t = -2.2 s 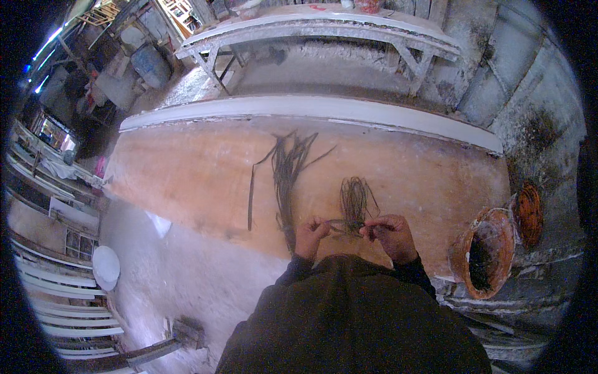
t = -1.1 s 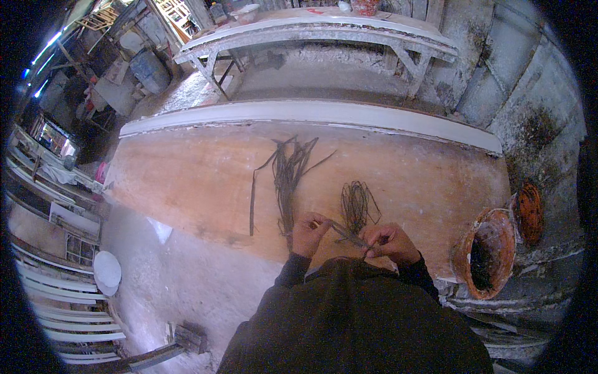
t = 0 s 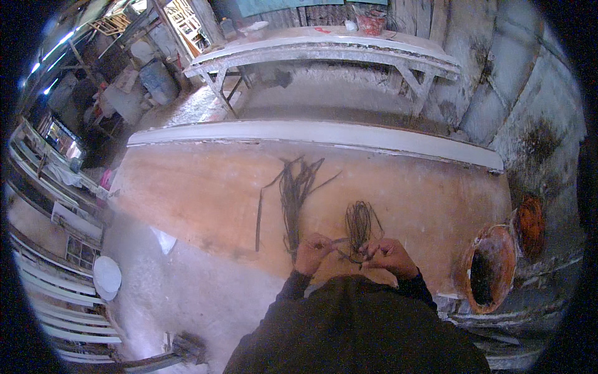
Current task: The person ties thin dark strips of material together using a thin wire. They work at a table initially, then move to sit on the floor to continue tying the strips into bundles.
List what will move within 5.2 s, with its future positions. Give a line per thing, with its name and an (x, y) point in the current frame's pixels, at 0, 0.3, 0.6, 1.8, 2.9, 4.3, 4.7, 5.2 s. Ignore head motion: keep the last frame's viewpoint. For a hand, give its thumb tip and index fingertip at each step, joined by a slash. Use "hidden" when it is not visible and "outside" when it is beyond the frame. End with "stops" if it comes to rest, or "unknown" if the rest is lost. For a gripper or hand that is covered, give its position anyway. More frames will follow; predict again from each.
thin dark tying strip: (346, 240) (376, 255) (362, 243) (348, 243) (379, 243) (383, 239) (384, 239) (345, 238)
left hand: (332, 246)/(330, 244) (360, 284)/(364, 281) (337, 256)/(336, 255) (325, 248)/(323, 243) (366, 285)/(367, 280) (373, 276)/(374, 270) (373, 275)/(375, 267) (323, 227)/(321, 223)
right hand: (366, 264)/(366, 259) (381, 233)/(381, 227) (382, 235)/(383, 230) (373, 244)/(375, 239) (386, 227)/(385, 224) (390, 221)/(390, 217) (390, 222)/(389, 217) (375, 258)/(371, 254)

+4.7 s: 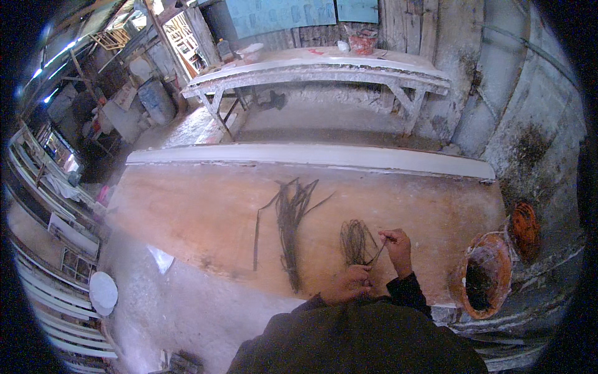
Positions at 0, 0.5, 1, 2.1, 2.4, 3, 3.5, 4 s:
thin dark tying strip: (377, 254) (338, 256) (338, 261) (367, 256) (326, 262) (376, 257) (368, 259) hidden
left hand: (368, 290)/(369, 282) (317, 246)/(315, 242) (325, 247)/(323, 245) (347, 272)/(350, 267) (307, 245)/(307, 246) (337, 248)/(326, 233) (295, 248)/(288, 235) (349, 251)/(349, 245)
right hand: (382, 238)/(382, 233) (369, 273)/(364, 269) (356, 290)/(355, 284) (380, 249)/(383, 247) (348, 284)/(351, 282) (371, 260)/(375, 259) (363, 260)/(371, 252) (352, 253)/(354, 240)

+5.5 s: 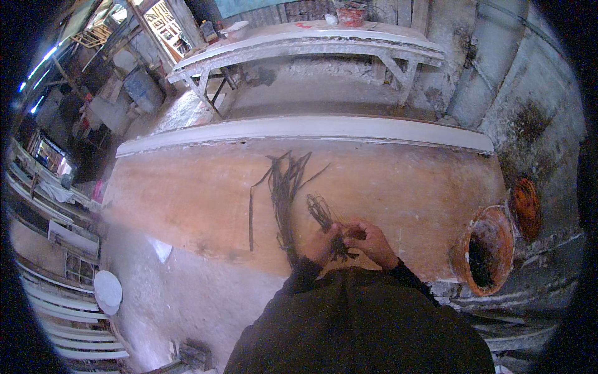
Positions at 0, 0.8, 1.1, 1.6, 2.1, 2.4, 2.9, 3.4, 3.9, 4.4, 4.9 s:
small looped bundle of thin dark strips: (327, 224) (358, 230) (356, 230) (344, 229) (347, 231) (341, 229) (410, 222) (487, 239) (482, 244) hidden hidden
single flat dark strip: (250, 220) (250, 220) (250, 220) (250, 220) (250, 220) (250, 220) (250, 220) (251, 210) (248, 207) (251, 205) (253, 206)
left hand: (336, 226)/(341, 232) (349, 230)/(357, 231) (348, 231)/(350, 228) (340, 224)/(345, 223) (352, 235)/(357, 234) (340, 225)/(353, 231) (324, 240)/(320, 217) (255, 220)/(247, 215) (248, 221)/(245, 217) (249, 218)/(247, 216) (256, 213)/(250, 213)
right hand: (346, 238)/(344, 227) (358, 243)/(354, 227) (368, 234)/(367, 225) (375, 231)/(376, 223) (348, 247)/(352, 232) (344, 251)/(353, 223) (417, 238)/(416, 223) (496, 245)/(499, 231) (491, 255)/(497, 238) (503, 251)/(511, 242) (471, 248)/(476, 232)

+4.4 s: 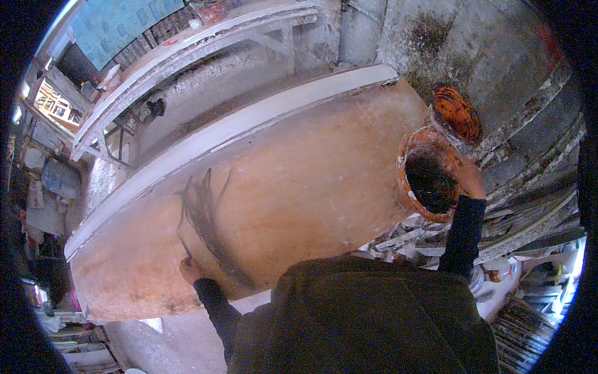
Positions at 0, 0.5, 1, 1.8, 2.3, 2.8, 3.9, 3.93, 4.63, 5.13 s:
long bundle of flat dark strips: (206, 229) (206, 229) (205, 235) (223, 260) (252, 290) outside hidden hidden hidden hidden
left hand: (192, 260)/(189, 258) (194, 252)/(190, 255) (225, 246)/(221, 248) (229, 270)/(225, 258) (247, 269)/(250, 265) (345, 342)/(350, 334) outside outside outside outside
right hand: (450, 168)/(454, 155) (411, 185)/(409, 167) (293, 241)/(283, 231) (247, 248)/(238, 240) (297, 285)/(309, 276) outside/(362, 373) outside outside outside outside

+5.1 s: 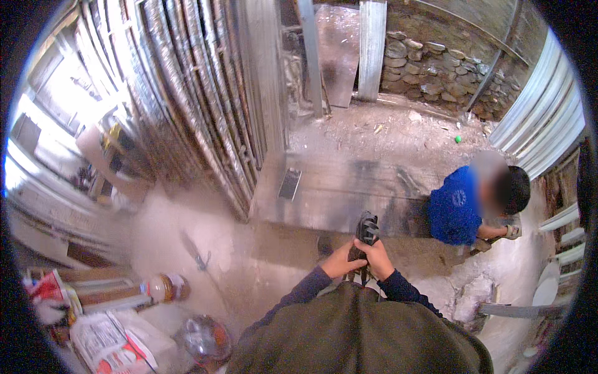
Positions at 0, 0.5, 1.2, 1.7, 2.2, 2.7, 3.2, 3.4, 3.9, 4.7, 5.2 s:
long bundle of flat dark strips: (366, 231) (369, 179) (420, 201) (441, 197) (445, 197) (439, 213) (406, 203) (411, 204) (425, 207) stops
left hand: (362, 261)/(358, 243) (360, 198)/(359, 192) (403, 222)/(403, 219) (420, 218)/(417, 216) (419, 215)/(419, 213) (415, 207)/(422, 207) (395, 205)/(403, 204) (397, 198)/(405, 198) (418, 187)/(429, 192) (412, 203)/(415, 203) (415, 202)/(417, 206)
right hand: (355, 243)/(356, 240) (359, 183)/(358, 185) (417, 204)/(421, 210) (437, 200)/(437, 205) (440, 200)/(440, 203) (437, 205)/(436, 208) (405, 199)/(406, 202) (405, 201)/(407, 205) (418, 222)/(431, 224) (425, 208)/(425, 210) (424, 204)/(426, 204)

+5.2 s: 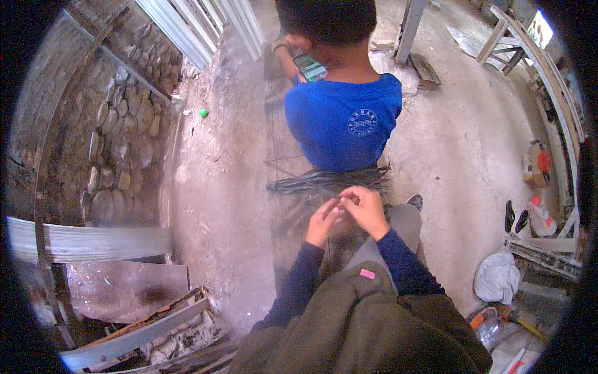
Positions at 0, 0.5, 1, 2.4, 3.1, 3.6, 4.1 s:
single flat dark strip: (335, 199) (321, 229) (306, 252) (324, 238) (332, 258) (327, 254) (328, 263)
left hand: (336, 209)/(336, 201) (329, 242)/(327, 241) (309, 250)/(305, 252) (328, 245)/(325, 244) (329, 258)/(328, 255) (329, 262)/(328, 262) (323, 261)/(324, 258)
right hand: (346, 201)/(344, 196) (333, 243)/(334, 235) (339, 244)/(340, 235) (339, 250)/(337, 245) (338, 259)/(338, 257) (336, 266)/(337, 264) (338, 271)/(334, 264)

